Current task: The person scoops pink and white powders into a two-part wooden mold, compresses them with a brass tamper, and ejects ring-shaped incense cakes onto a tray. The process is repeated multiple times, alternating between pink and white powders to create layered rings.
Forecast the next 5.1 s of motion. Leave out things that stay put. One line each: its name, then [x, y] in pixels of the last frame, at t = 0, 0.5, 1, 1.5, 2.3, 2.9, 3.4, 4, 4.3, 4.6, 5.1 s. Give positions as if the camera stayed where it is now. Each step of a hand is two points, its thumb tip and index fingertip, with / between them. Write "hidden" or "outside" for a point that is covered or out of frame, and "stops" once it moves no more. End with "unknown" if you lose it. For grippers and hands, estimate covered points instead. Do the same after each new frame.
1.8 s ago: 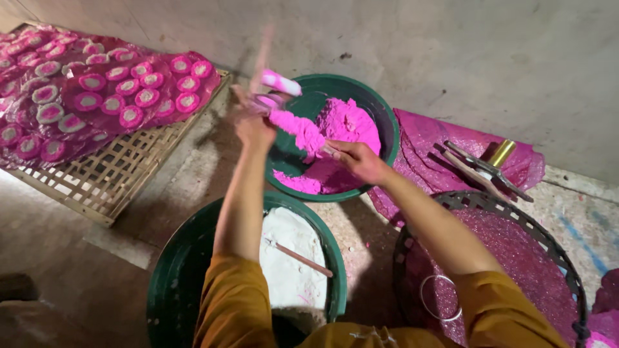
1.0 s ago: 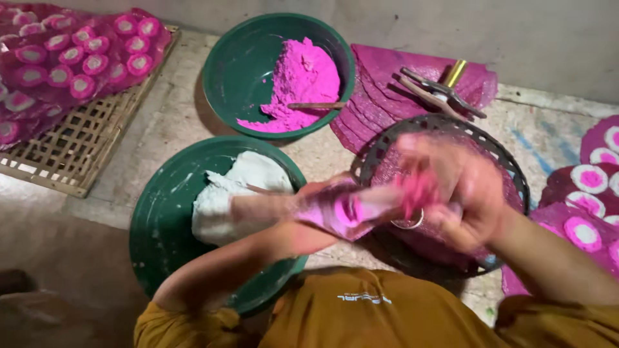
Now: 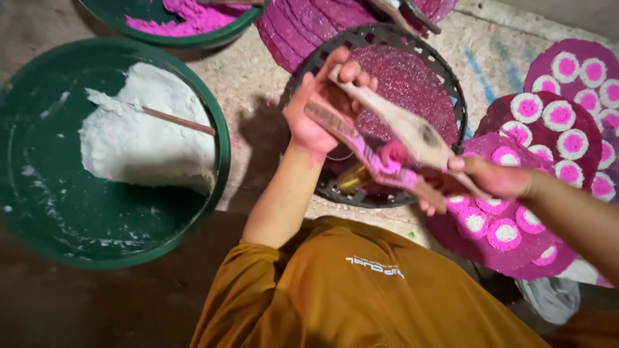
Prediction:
wooden press half with brass tube: [375, 162] [336, 141] [342, 128] [331, 143] [452, 125] [478, 132] [390, 124] [375, 103] [361, 86] [360, 99] [473, 91]
wooden press half with white plunger: [418, 135] [355, 117] [367, 114] [354, 123] [489, 139] [512, 146] [420, 102] [393, 87] [379, 77] [377, 85] [502, 93]
thin white ring mold: [339, 147] [339, 147] [339, 147] [339, 147] [349, 143] [362, 101] stops
left hand: [298, 82]/[339, 60] [258, 75]/[274, 72] [280, 63]/[294, 64] [269, 79]/[282, 80] [339, 149]/[325, 106] [360, 122]/[351, 67] [322, 26]/[363, 34] [306, 33]/[325, 49] [294, 11]/[314, 31] [295, 22]/[313, 40] [348, 97]/[343, 79]
right hand: [444, 160]/[408, 189] [390, 130]/[378, 161] [393, 130]/[394, 152] [382, 135]/[390, 170] [503, 178]/[453, 168] [516, 191]/[464, 177] [440, 121]/[422, 152] [413, 97]/[426, 127] [398, 90]/[403, 95] [398, 97]/[408, 121] [525, 116]/[481, 134]

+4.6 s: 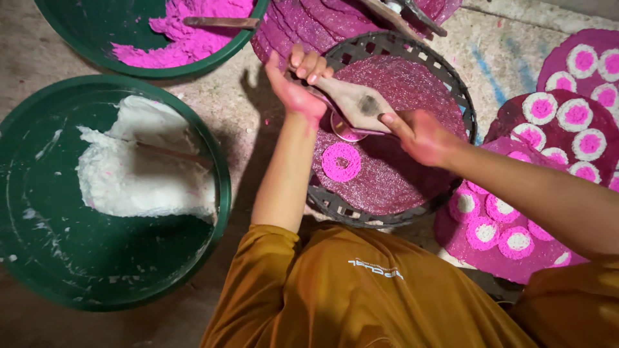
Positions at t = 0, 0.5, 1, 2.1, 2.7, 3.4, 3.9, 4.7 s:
wooden press half with brass tube: [348, 121] [463, 104] [483, 156] [520, 203] [502, 218] [389, 327] [272, 275] [297, 212]
wooden press half with white plunger: [364, 105] [493, 105] [508, 160] [519, 180] [506, 196] outside outside [376, 173]
thin white ring mold: [350, 124] [352, 125] [358, 123] [373, 97] stops
left hand: [275, 51]/[295, 67] [337, 117]/[331, 99] [360, 144]/[345, 91] [506, 287]/[541, 286] [487, 283]/[527, 288] [390, 347]/[409, 324] [289, 313]/[289, 293] [318, 245]/[331, 237]
right hand: [386, 116]/[400, 137] [518, 128]/[475, 146] [505, 178]/[463, 202] [493, 219]/[466, 249] [484, 234]/[459, 269] outside/[467, 300] outside/[447, 309] [414, 245]/[399, 283]

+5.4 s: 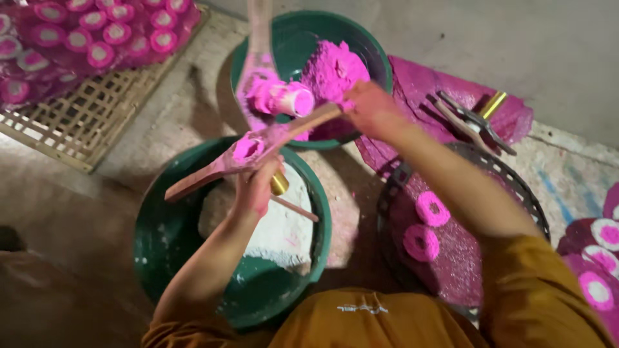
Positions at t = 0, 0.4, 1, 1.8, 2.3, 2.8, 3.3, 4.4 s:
wooden press half with brass tube: [248, 152] [199, 136] [269, 119] [287, 119] [290, 90] [281, 101] [300, 135] [313, 191]
wooden press half with white plunger: [261, 89] [192, 83] [288, 72] [311, 62] [286, 34] [303, 45] [337, 95] [347, 156]
wooden spatula with pink dough stains: [346, 104] [339, 100] [337, 139] [345, 120] [356, 108] [374, 99] [358, 132] [366, 199]
left hand: [276, 163]/[278, 156] [226, 133]/[221, 126] [303, 124]/[290, 101] [313, 118]/[302, 98] [315, 91]/[293, 60] [302, 90]/[280, 63] [320, 147]/[313, 125] [335, 196]/[325, 163]
right hand: [347, 111]/[345, 99] [355, 105]/[351, 102] [377, 170]/[347, 138] [382, 152]/[361, 110] [370, 121]/[357, 103] [385, 106]/[368, 95] [395, 141]/[380, 130] [370, 212]/[353, 191]

